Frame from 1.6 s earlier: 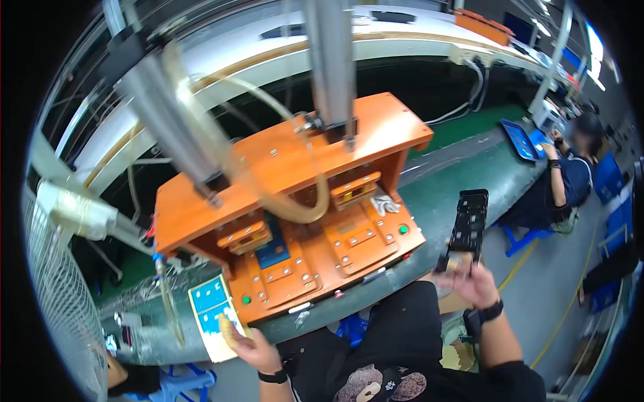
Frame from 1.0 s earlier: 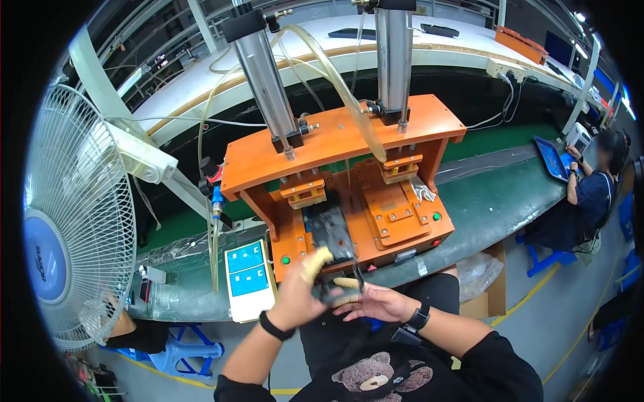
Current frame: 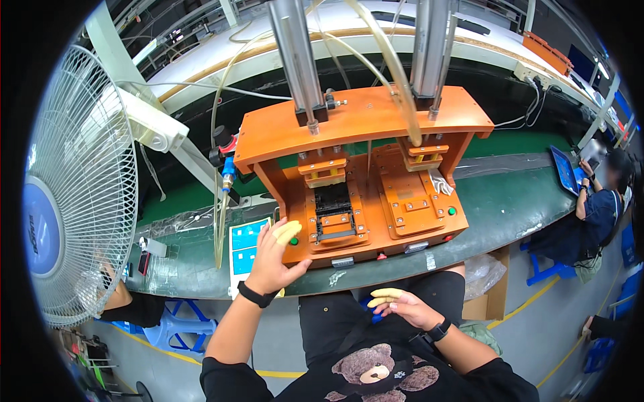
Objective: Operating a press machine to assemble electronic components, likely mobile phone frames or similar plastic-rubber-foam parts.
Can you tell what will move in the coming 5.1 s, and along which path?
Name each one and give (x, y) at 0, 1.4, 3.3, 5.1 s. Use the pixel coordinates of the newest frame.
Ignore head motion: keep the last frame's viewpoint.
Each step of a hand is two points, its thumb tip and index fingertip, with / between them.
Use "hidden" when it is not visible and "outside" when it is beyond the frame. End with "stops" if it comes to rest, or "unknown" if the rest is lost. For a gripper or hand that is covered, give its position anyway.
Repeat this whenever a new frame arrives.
blue adhesive film: (245, 260) (175, 253) (324, 204) (332, 199)
left hand: (308, 263)/(298, 228) (162, 255)/(161, 252) (280, 158)/(297, 153) (279, 246)/(284, 232)
right hand: (389, 306)/(374, 295) (288, 308)/(273, 287) (462, 200)/(460, 193) (465, 212)/(458, 203)

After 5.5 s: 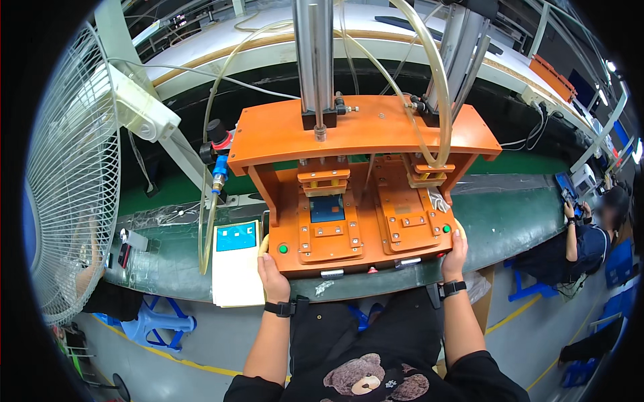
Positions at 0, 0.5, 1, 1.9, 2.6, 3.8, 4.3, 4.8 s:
right hand: (458, 231)/(452, 219) (457, 232)/(451, 220) (458, 232)/(452, 220) (444, 235)/(451, 222) (441, 235)/(450, 223) (437, 243)/(455, 226) (454, 236)/(454, 227) (459, 239)/(450, 228)

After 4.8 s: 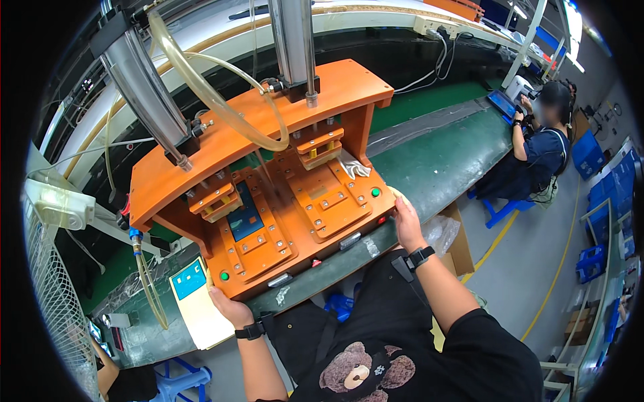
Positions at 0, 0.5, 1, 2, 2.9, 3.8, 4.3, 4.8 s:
left hand: (209, 288)/(213, 270) (211, 289)/(213, 270) (211, 289)/(215, 272) (210, 289)/(212, 269) (210, 290)/(212, 271) (226, 289)/(216, 271) unknown

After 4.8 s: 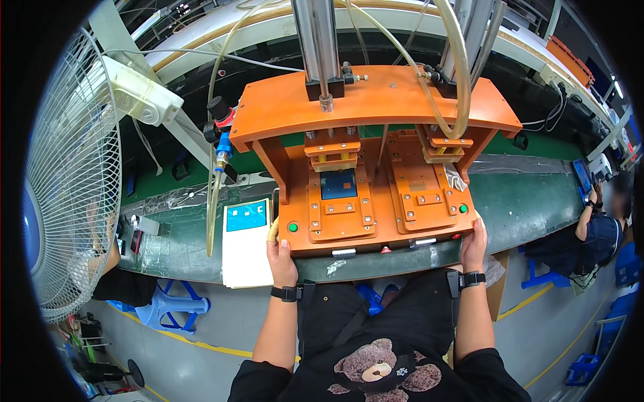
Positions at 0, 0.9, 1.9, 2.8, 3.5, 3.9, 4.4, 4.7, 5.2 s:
black plastic phone frame: (521, 142) (521, 142) (521, 142) (484, 126) (525, 215) (405, 257) (340, 200) (342, 197) (340, 203)
left hand: (283, 239)/(279, 221) (280, 240)/(278, 221) (264, 231)/(263, 217) (261, 240)/(263, 230) (282, 252)/(266, 233) (383, 323)/(389, 276) (327, 227)/(331, 184) (329, 228)/(338, 194) (335, 240)/(330, 186)
right hand: (479, 219)/(470, 209) (477, 220)/(468, 209) (467, 223)/(462, 212) (475, 137)/(492, 137) (502, 274)/(487, 240) (414, 320)/(371, 286) (389, 303)/(370, 279) (401, 304)/(391, 286) (380, 300)/(374, 283)

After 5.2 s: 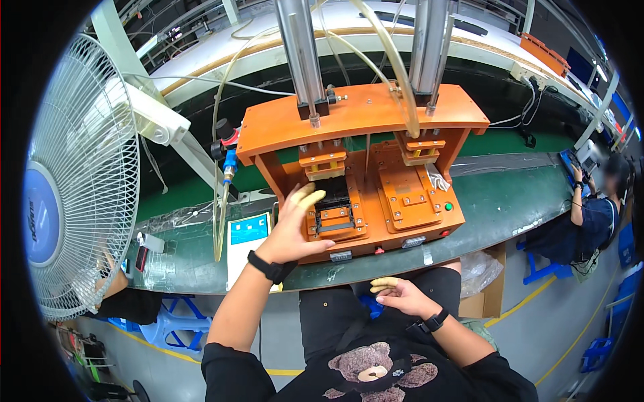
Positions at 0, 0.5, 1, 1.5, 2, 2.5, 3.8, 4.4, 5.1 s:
black plastic phone frame: (333, 205) (333, 205) (333, 205) (333, 205) (333, 205) (333, 205) (335, 198) (455, 243) hidden
blue adhesive film: (249, 229) (249, 229) (249, 229) (280, 283) (301, 292) (338, 271) hidden (315, 238) (309, 212)
pale yellow backing sheet: (248, 254) (248, 254) (251, 258) (296, 301) (321, 311) (349, 300) hidden hidden hidden
left hand: (331, 243)/(323, 195) (304, 274)/(291, 238) (272, 291)/(265, 284) (337, 335)/(330, 331) (359, 339)/(352, 330) (336, 299)/(333, 291) (316, 282)/(317, 270) (291, 224)/(295, 206) (284, 195)/(283, 181)
right hand: (378, 300)/(372, 285) (379, 296)/(373, 283) (363, 300)/(356, 288) (307, 285)/(297, 284) (330, 301)/(322, 299) (360, 298)/(352, 289) (340, 243)/(340, 221) (496, 222)/(486, 221) (443, 151)/(438, 153)

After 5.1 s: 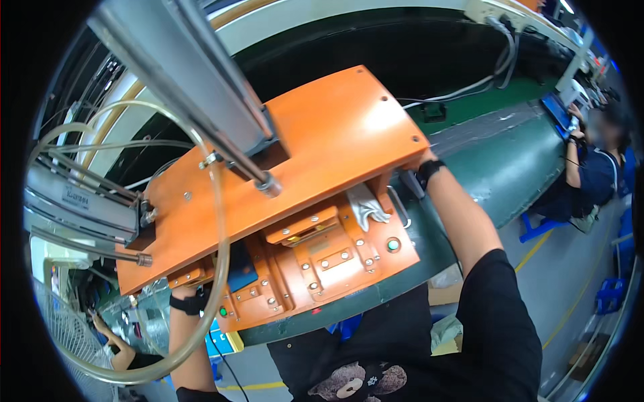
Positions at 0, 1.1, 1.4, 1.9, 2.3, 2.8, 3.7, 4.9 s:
black plastic phone frame: hidden (433, 166) (444, 225) (458, 258) (376, 315) (277, 324) (242, 292) (242, 292)
blue adhesive film: (240, 269) (236, 253) (242, 264) (238, 259) (232, 272) (225, 282) hidden hidden
left hand: (206, 267)/(201, 250) (213, 240)/(207, 224) (226, 234)/(219, 217) (221, 247)/(213, 229) (226, 288)/(213, 264) (299, 365)/(277, 343) (244, 328)/(218, 292) (216, 334)/(203, 325)
right hand: (378, 140)/(373, 142) (450, 171)/(445, 175) (467, 259)/(448, 248) (472, 320)/(444, 274) (405, 367)/(371, 326) (320, 361)/(283, 338) (335, 349)/(322, 337) (293, 344)/(286, 339)

